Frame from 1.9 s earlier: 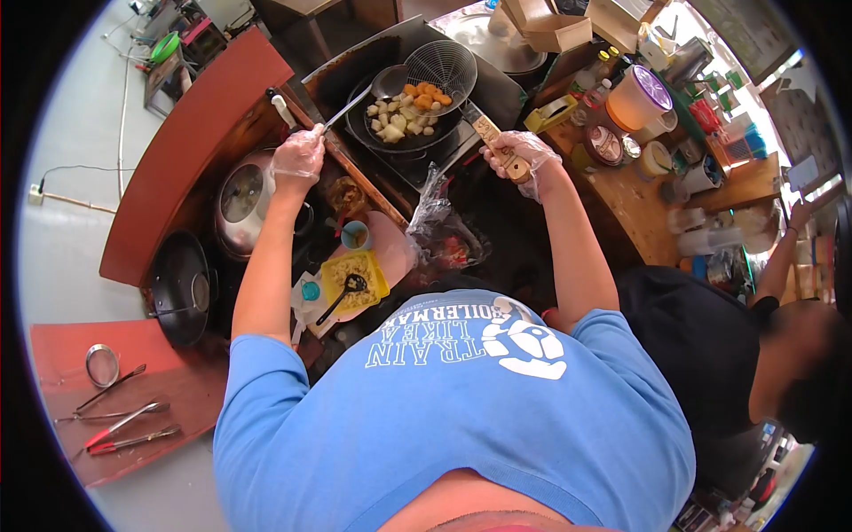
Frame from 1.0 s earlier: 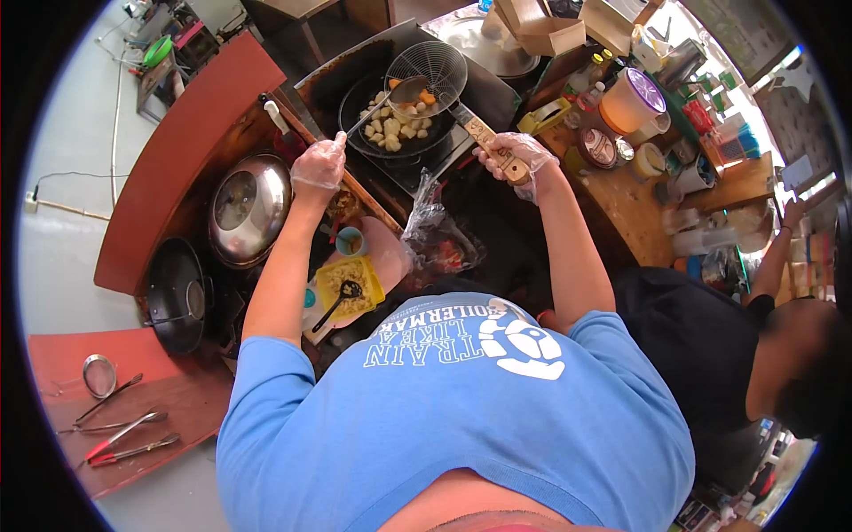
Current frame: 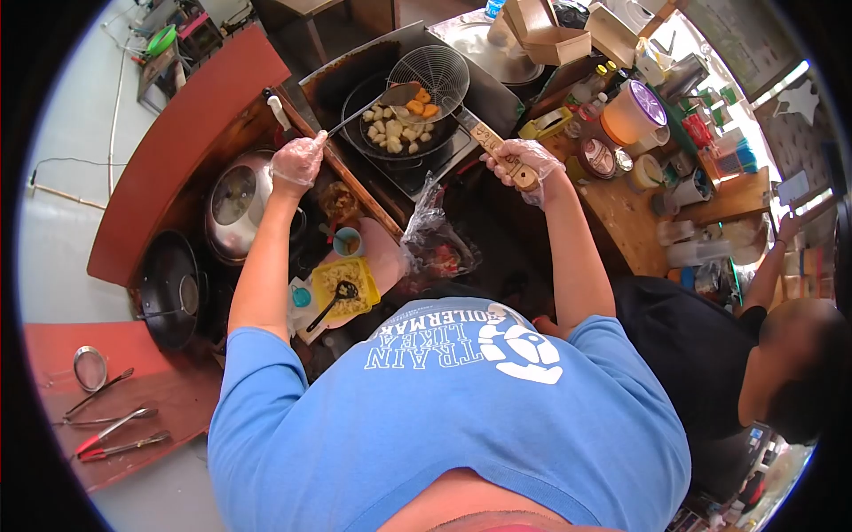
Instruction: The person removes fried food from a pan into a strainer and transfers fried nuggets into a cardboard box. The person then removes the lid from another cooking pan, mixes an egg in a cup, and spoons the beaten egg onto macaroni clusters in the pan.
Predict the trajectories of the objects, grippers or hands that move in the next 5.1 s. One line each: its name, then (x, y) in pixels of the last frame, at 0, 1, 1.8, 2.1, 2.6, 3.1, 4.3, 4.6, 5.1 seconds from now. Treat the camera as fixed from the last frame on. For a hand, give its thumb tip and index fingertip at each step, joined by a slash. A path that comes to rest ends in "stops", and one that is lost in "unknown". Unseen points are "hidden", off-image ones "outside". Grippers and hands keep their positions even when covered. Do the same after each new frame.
wire strainer with wooden handle: (429, 84) (433, 82) (443, 82) (443, 75) (422, 68) (409, 73) (403, 85) (389, 95) (411, 84)
metal ladle with pink handle: (362, 112) (367, 110) (335, 109) (340, 113) (376, 139) (359, 143) stops
orange fried nuggets: (421, 102) (429, 105) (430, 98) (425, 87) (402, 82) (400, 81) (403, 91) (390, 103) (413, 93)
left hand: (318, 147)/(324, 133) (338, 134)/(336, 127) (304, 128)/(305, 131) (325, 128)/(320, 130) (371, 137)/(359, 142) (403, 167)/(403, 168) (412, 178)/(417, 180) (419, 172)/(426, 177) (336, 151)/(331, 154)
right hand: (497, 152)/(494, 154) (500, 151)/(492, 152) (504, 141)/(496, 145) (510, 139)/(496, 144) (471, 147)/(451, 151) (475, 178)/(467, 187) (466, 181)/(463, 206) (425, 193)/(416, 203) (470, 180)/(463, 188)

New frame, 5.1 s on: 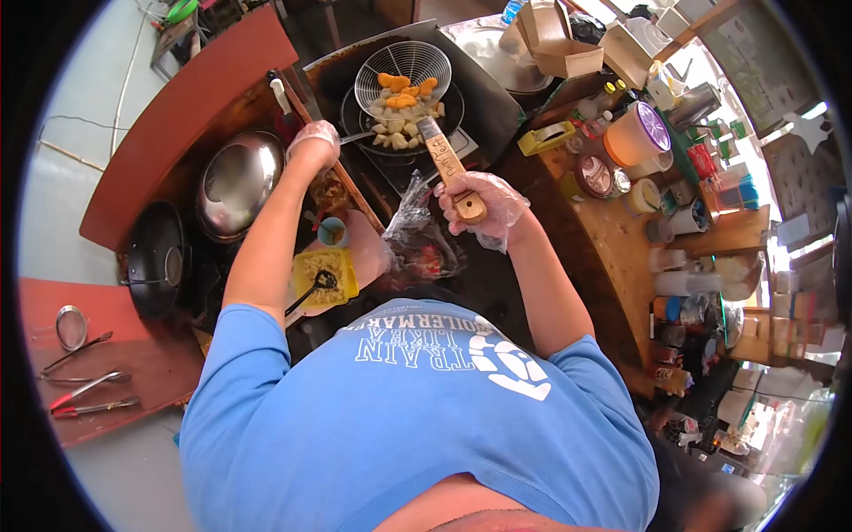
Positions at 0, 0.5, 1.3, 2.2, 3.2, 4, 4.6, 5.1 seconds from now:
wire strainer with wooden handle: (403, 81) (435, 77) (443, 90) (417, 98) (436, 59) (437, 64) (433, 98) (423, 105)
metal ladle with pink handle: (357, 137) (379, 144) (344, 133) (332, 91) (368, 101) (367, 112) (324, 100) (335, 92)
orange fried nuggets: (405, 90) (437, 86) (443, 100) (416, 106) (434, 68) (435, 74) (433, 105) (421, 111)
left hand: (328, 140)/(324, 142) (360, 153)/(358, 154) (319, 149)/(318, 148) (310, 119)/(309, 121) (351, 110)/(353, 108) (344, 119)/(341, 117) (295, 117)/(293, 113) (320, 111)/(320, 114)
right hand: (451, 184)/(444, 191) (485, 170)/(476, 178) (501, 178)/(492, 187) (490, 153)/(476, 166) (506, 119)/(490, 131) (512, 133)/(496, 146) (510, 172)/(498, 183) (492, 170)/(480, 180)

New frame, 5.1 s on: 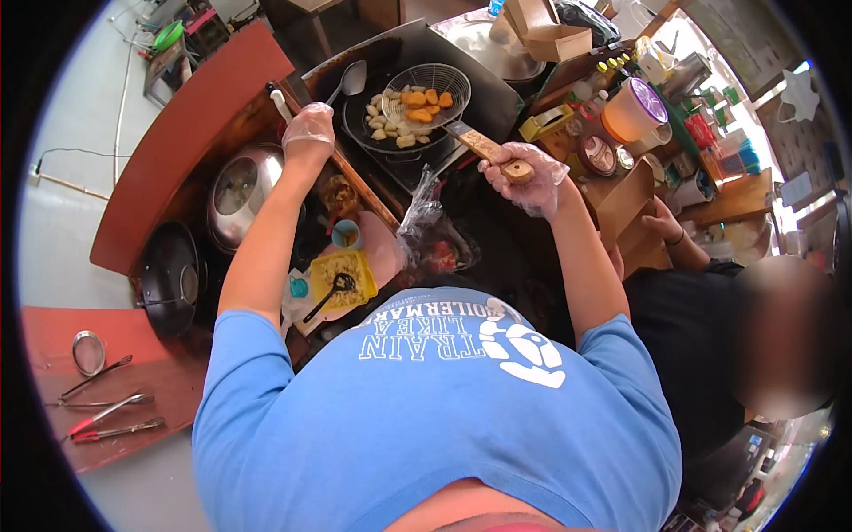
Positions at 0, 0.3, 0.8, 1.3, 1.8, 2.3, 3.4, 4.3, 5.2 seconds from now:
wire strainer with wooden handle: (426, 98) (432, 78) (431, 67) (421, 65) (419, 61) (421, 74) (410, 93) (384, 52) (403, 53)
metal ladle with pink handle: (337, 96) (356, 139) (359, 128) (371, 114) (388, 115) (358, 121) hidden (385, 147) (385, 147)
orange fried nuggets: (425, 104) (432, 84) (430, 75) (416, 73) (411, 70) (418, 84) (414, 98) (397, 53) (413, 55)
brown cardboard takeaway box: (631, 219) (631, 219) (631, 219) (631, 219) (631, 219) (631, 219) (547, 129) (480, 92) (479, 81)
left hand: (325, 115)/(324, 118) (322, 153)/(323, 148) (336, 140)/(335, 135) (360, 129)/(361, 127) (362, 135)/(360, 136) (345, 140)/(342, 143) (385, 184)/(388, 171) (360, 181)/(358, 154) (371, 181)/(372, 154)
right hand: (499, 154)/(488, 165) (502, 141)/(492, 149) (511, 128)/(497, 139) (514, 123)/(497, 133) (516, 127)/(500, 136) (500, 139)/(485, 149) (566, 162)/(555, 165) (492, 104)/(488, 110) (495, 99)/(492, 102)

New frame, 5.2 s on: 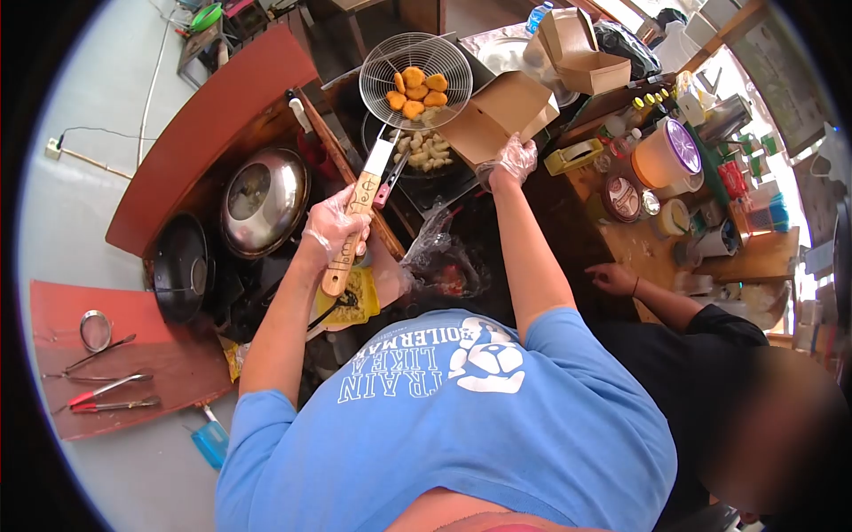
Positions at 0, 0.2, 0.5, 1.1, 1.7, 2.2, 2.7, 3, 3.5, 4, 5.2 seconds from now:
wire strainer with wooden handle: (415, 81) (425, 76) (447, 77) (473, 94) (495, 91) (442, 56) (421, 104) (423, 106) (442, 70) (424, 70) (434, 105)
metal ladle with pink handle: (395, 173) (395, 173) (395, 173) (395, 173) (395, 173) (395, 173) (395, 173) (395, 173) (395, 173) (394, 164) (357, 150)
orange fried nuggets: (417, 92) (426, 85) (445, 85) (486, 126) (517, 168) (550, 207) (622, 280) (644, 293) (648, 300) stops
brown cardboard takeaway box: (497, 117) (496, 114) (481, 116) (495, 117) (530, 147) (569, 187) (641, 268) (660, 285) stops
left hand: (370, 219)/(375, 189) (376, 225)/(377, 183) (361, 232)/(362, 185) (339, 235)/(346, 190) (336, 238)/(346, 190) (332, 246)/(329, 196) (350, 217)/(356, 192) (359, 210)/(367, 192) (434, 178)/(446, 175) (383, 182)/(375, 184) (338, 138)/(334, 143)
right hand: (517, 132)/(514, 135) (514, 127)/(511, 132) (520, 117)/(507, 119) (539, 125)/(526, 123) (571, 165)/(557, 155) (606, 215)/(596, 202) (599, 302)/(593, 281) (630, 296)/(628, 280) (425, 216)/(416, 226) (469, 210)/(472, 214) (490, 227)/(496, 230)

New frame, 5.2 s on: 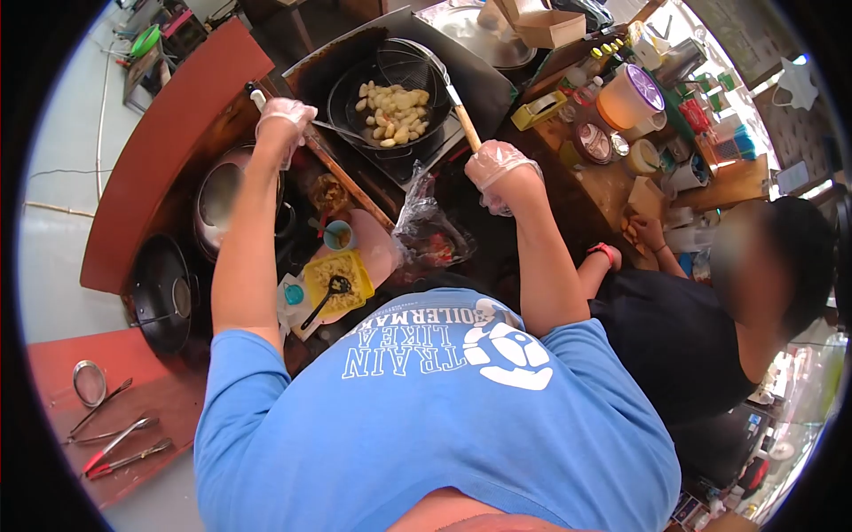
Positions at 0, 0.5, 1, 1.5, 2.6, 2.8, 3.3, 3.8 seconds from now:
metal ladle with pink handle: (330, 128) (340, 93) (358, 92) (370, 104) (370, 83) (358, 84) (324, 101) (339, 138)
left hand: (312, 117)/(307, 123) (323, 109)/(327, 96) (327, 105)/(350, 95) (340, 112)/(355, 106) (354, 83)/(352, 77) (333, 84)/(329, 85) (309, 108)/(305, 107) (306, 129)/(308, 131)
right hand: (484, 177)/(490, 180) (497, 185)/(502, 186) (488, 192)/(492, 193) (484, 194)/(489, 199) (471, 189)/(472, 181) (472, 191)/(473, 185) (479, 195)/(480, 190) (478, 207)/(482, 208)

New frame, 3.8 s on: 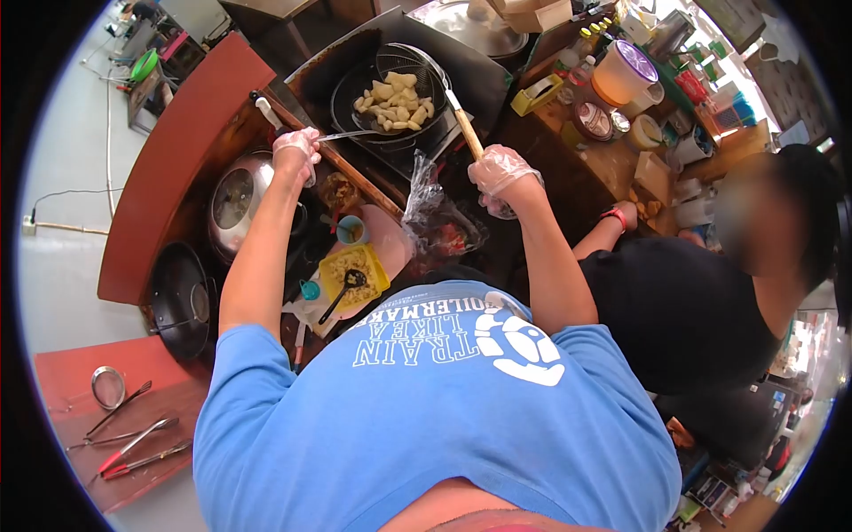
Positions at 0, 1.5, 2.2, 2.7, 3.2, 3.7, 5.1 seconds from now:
wire strainer with wooden handle: (413, 70) (407, 58) (419, 75) (414, 72) (415, 75) (406, 89) (408, 54)
metal ladle with pink handle: (343, 134) (327, 122) (371, 95) (331, 107) (339, 129) (346, 103) (369, 127)
pale fried food pieces: (394, 102) (384, 103) (396, 99) (394, 103) (394, 107) (394, 99) (396, 62)
left hand: (310, 127)/(313, 130) (292, 131)/(298, 129) (354, 106)/(357, 103) (317, 113)/(317, 113) (307, 123)/(312, 123) (329, 107)/(332, 100) (343, 127)/(339, 133)
right hand: (481, 186)/(485, 187) (476, 168)/(485, 173) (483, 155)/(482, 165) (470, 160)/(475, 169) (466, 166)/(470, 174) (467, 153)/(466, 161) (495, 133)/(478, 142)

